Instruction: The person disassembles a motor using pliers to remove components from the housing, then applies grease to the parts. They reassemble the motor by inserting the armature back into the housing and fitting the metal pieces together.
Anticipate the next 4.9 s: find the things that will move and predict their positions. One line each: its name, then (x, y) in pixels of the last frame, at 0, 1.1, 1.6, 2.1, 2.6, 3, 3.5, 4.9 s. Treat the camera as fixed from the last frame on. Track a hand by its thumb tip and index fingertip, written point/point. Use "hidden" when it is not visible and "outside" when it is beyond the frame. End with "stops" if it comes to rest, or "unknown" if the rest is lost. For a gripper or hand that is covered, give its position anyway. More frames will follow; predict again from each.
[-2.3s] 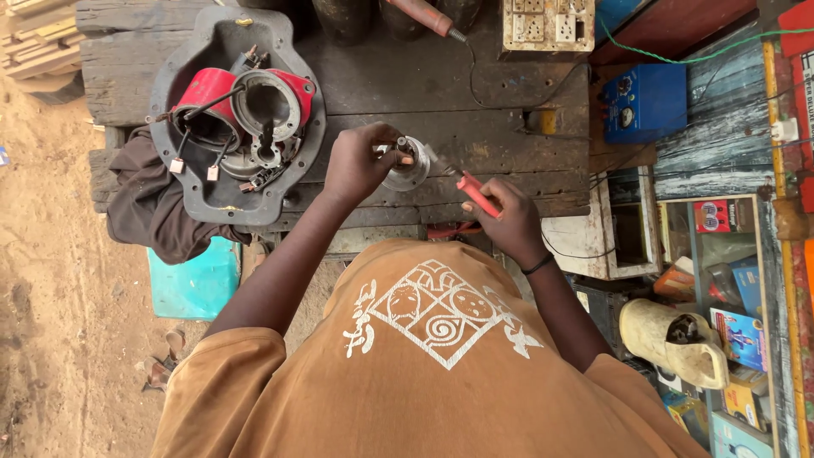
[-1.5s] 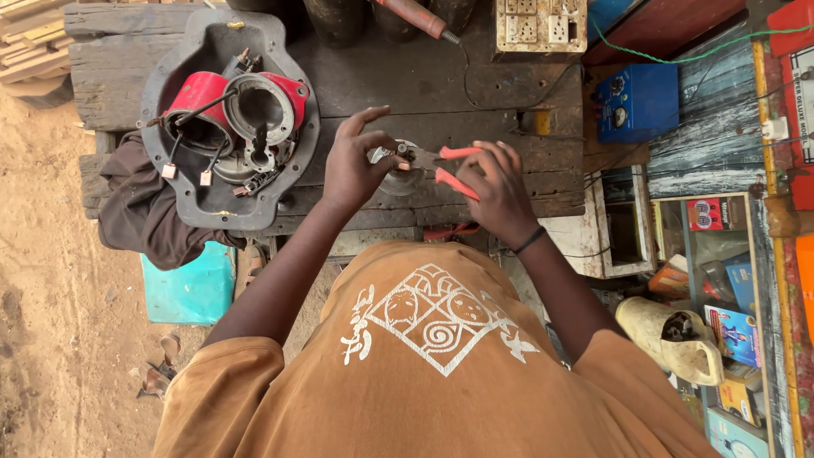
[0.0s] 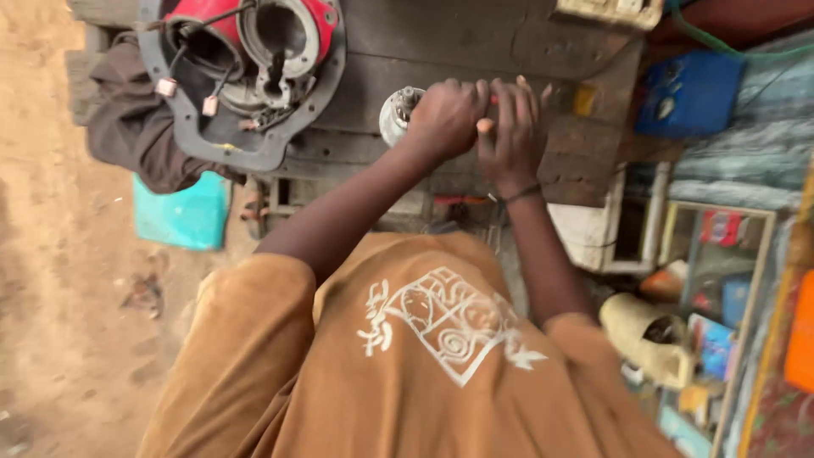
red-handled pliers: (481, 98) (440, 127) (453, 148) (455, 148) (422, 148) (431, 145) (432, 148) (489, 131)
motor armature with pinion gear: (402, 116) (399, 125) (415, 134) (409, 134) (387, 140) (397, 135) stops
left hand: (481, 127)/(483, 101) (412, 134)/(384, 101) (426, 149)/(424, 124) (418, 160)/(421, 127) (413, 146)/(400, 125) (420, 153)/(406, 126) (415, 142)/(401, 119) (405, 144)/(393, 115)
right hand: (477, 120)/(492, 100) (486, 158)/(483, 113) (465, 166)/(470, 143) (479, 178)/(492, 143) (450, 159)/(468, 132) (442, 163)/(467, 139) (453, 168)/(453, 143) (482, 175)/(493, 148)

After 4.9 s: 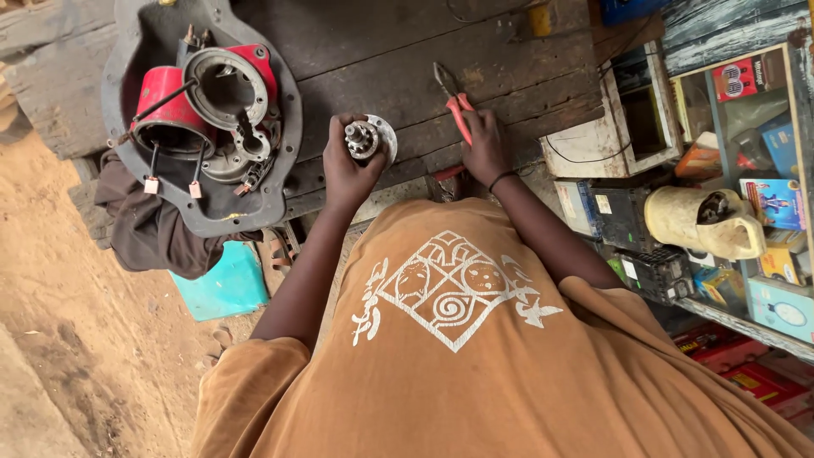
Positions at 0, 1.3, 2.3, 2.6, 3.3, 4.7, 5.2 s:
motor armature with pinion gear: (366, 140) (378, 133) (382, 147) (414, 150) (493, 134) (298, 196) (279, 190)
left hand: (382, 146)/(361, 124) (376, 156)/(364, 103) (337, 121)/(347, 98) (401, 152)/(375, 69) (411, 120)/(534, 61) (261, 231)/(320, 225) (264, 213)/(319, 218)
right hand: (466, 144)/(467, 116) (381, 174)/(382, 103) (406, 209)/(415, 140) (447, 220)/(441, 161) (567, 171)/(474, 191) (297, 232)/(309, 223) (276, 223)/(295, 196)

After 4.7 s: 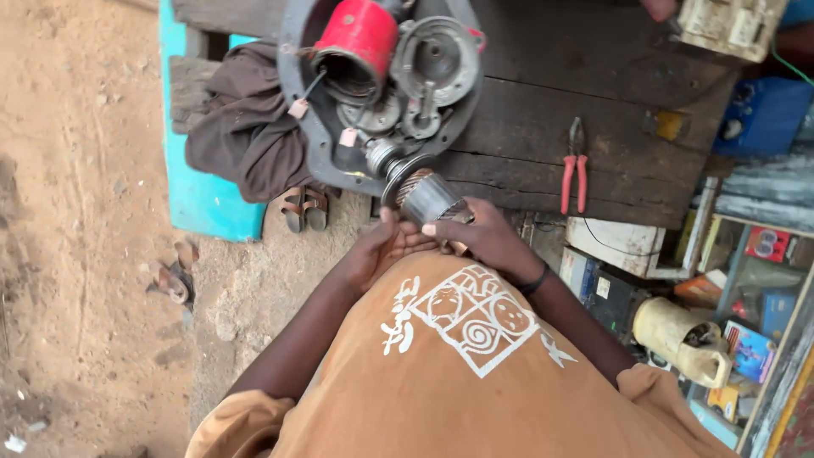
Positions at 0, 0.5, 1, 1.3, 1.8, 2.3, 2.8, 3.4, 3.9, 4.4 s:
motor armature with pinion gear: (417, 188) (385, 169) (366, 172) (357, 162) (348, 165) (332, 174) (384, 180) stops
red and silver end housing with long bolt: (436, 64) (436, 64) (436, 64) (436, 64) (436, 64) (436, 64) (438, 78) (460, 77) (576, 141) (563, 141)
narrow dark metal pipe sleeve: hidden hidden hidden outside outside (768, 14) (609, 175) (550, 149) hidden hidden
left hand: (386, 212)/(433, 225) (381, 191)/(421, 214) (356, 181)/(402, 183) (346, 188)/(388, 176) (339, 205)/(368, 191) (310, 212)/(310, 203) (476, 97)/(378, 74) (488, 110)/(405, 72) (554, 174)/(569, 94) (544, 181)/(575, 99)
right hand: (431, 230)/(432, 223) (390, 206)/(407, 184) (458, 170)/(452, 149) (684, 10)/outside outside (766, 27)/(775, 34) (620, 181)/(624, 170) (566, 172)/(569, 156) (617, 162)/(622, 152) (582, 150)/(575, 130)

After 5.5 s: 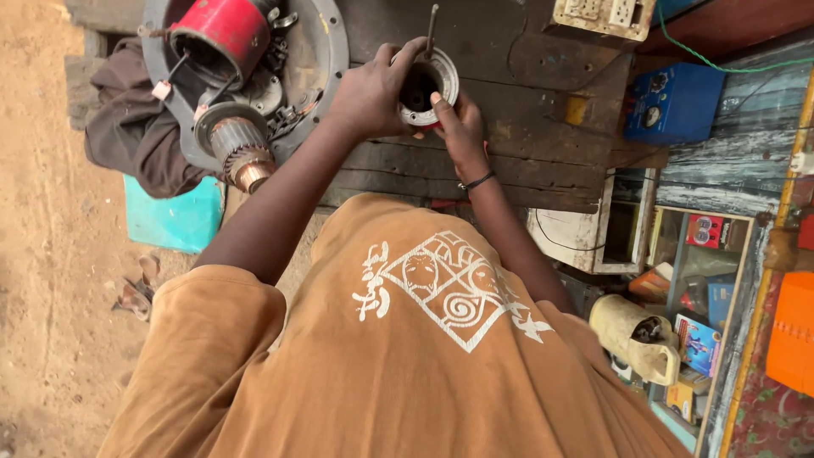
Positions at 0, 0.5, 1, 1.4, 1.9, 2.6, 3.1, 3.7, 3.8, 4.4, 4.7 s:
red and silver end housing with long bolt: (425, 87) (421, 84) (425, 79) (422, 82) (417, 84) (417, 89) (415, 92) (366, 150) (362, 155) (372, 150) (385, 151)
wide dark metal pipe sleeve: outside outside outside outside outside outside outside outside outside outside (477, 27)
left hand: (419, 138)/(421, 41) (419, 97)/(398, 43) (405, 67)/(397, 53) (405, 68)/(390, 51) (402, 68)/(391, 62) (405, 71)/(397, 71) (398, 70)/(389, 55) (345, 118)/(340, 94) (339, 122)/(333, 100) (344, 130)/(333, 122) (362, 128)/(351, 126)
right hand: (435, 99)/(430, 92) (441, 88)/(435, 92) (446, 84)/(446, 115) (446, 84)/(449, 118) (440, 87)/(452, 124) (443, 90)/(455, 123) (443, 95)/(455, 118) outside outside outside (536, 53)/(535, 43)

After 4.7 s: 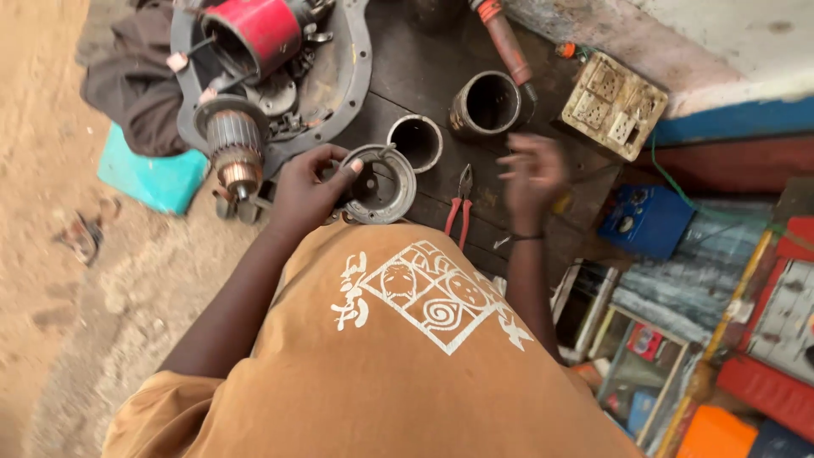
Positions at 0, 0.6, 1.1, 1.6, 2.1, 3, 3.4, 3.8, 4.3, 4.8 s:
red and silver end housing with long bolt: (375, 184) (371, 193) (353, 194) (336, 190) (334, 181) (342, 182) (347, 171) (389, 124) (382, 124) (392, 127)
narrow dark metal pipe sleeve: (415, 142) (415, 142) (415, 142) (403, 116) (457, 23) outside outside outside outside hidden
wide dark metal pipe sleeve: (486, 106) (452, 132) (433, 183) (444, 158) (444, 158) (444, 158) (417, 147) hidden hidden hidden
left hand: (358, 164)/(349, 158) (356, 172)/(353, 168) (338, 179)/(333, 174) (321, 176)/(314, 172) (316, 170)/(311, 170) (326, 171)/(321, 172) (321, 155)/(322, 152) (366, 105)/(363, 106) (365, 106)/(358, 110) (375, 110)/(364, 108)
right hand: (530, 143)/(531, 135) (434, 163)/(443, 161) (409, 189)/(424, 186) (401, 151)/(409, 152) (438, 59)/(441, 60) (470, 158)/(475, 149) (450, 154)/(439, 156) (420, 165)/(417, 163) (442, 165)/(433, 163) (401, 146)/(408, 141)

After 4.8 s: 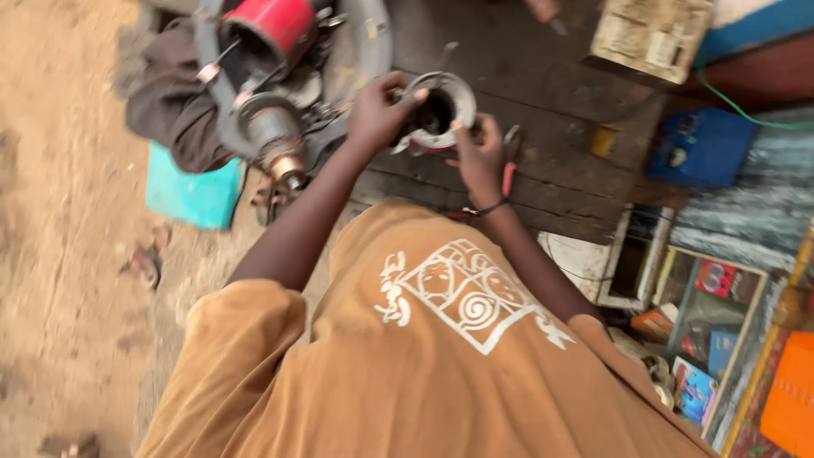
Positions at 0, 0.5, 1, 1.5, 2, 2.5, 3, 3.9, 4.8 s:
motor armature with pinion gear: (275, 137) (275, 137) (275, 137) (275, 137) (278, 139) (244, 120) (203, 131) (291, 153) (199, 135)
left hand: (422, 96)/(409, 97) (419, 97)/(408, 96) (425, 103)/(415, 106) (360, 196)/(352, 187) (319, 139)/(247, 117) (288, 128)/(234, 91) (227, 130)/(194, 95) (263, 166)/(297, 118) (178, 134)/(223, 103)
right hand: (450, 127)/(455, 122) (458, 113)/(457, 128) (466, 111)/(468, 131) (470, 115)/(461, 113) (473, 121)/(469, 114) (471, 120)/(466, 119) (465, 162)/(467, 152) (411, 162)/(399, 155) (320, 131)/(322, 141)

